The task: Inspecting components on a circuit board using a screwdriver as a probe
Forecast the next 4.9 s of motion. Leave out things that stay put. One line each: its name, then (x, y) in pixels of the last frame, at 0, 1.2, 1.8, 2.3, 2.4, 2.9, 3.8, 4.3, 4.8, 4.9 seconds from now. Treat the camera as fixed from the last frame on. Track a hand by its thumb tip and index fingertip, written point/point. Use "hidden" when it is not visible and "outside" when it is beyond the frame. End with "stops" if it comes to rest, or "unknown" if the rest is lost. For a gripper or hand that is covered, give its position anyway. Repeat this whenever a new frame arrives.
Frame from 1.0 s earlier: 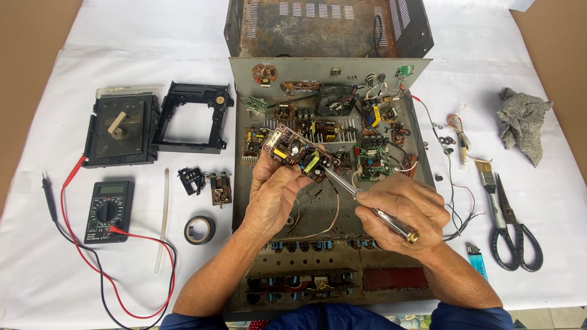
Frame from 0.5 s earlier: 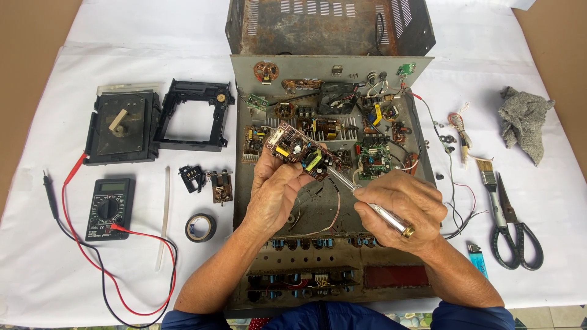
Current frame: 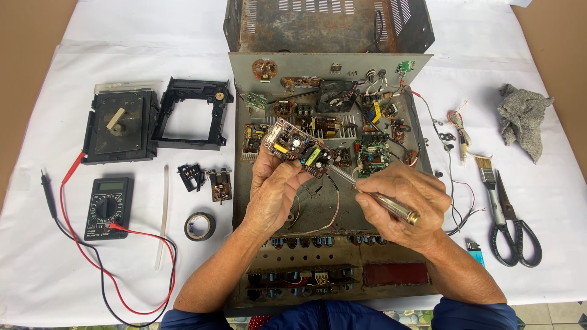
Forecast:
clear-handled tester screwdriver: (372, 193) (382, 181) (375, 180) (372, 185) (372, 185) (370, 187) (369, 192) (366, 186) stops
left hand: (297, 167)/(291, 135) (303, 175)/(298, 134) (297, 165)/(285, 132) (293, 163)/(285, 142) (293, 162)/(285, 143) (292, 162)/(283, 150) (293, 165)/(282, 135) (297, 166)/(285, 134) (300, 166)/(289, 135) (301, 167)/(291, 136)
right hand: (361, 191)/(361, 186) (370, 175)/(372, 175) (366, 178)/(367, 174) (362, 193)/(367, 181) (365, 188)/(369, 180) (364, 188)/(365, 185) (360, 191)/(361, 188) (364, 187)/(363, 183) (360, 186)/(361, 183) (358, 186)/(359, 183)

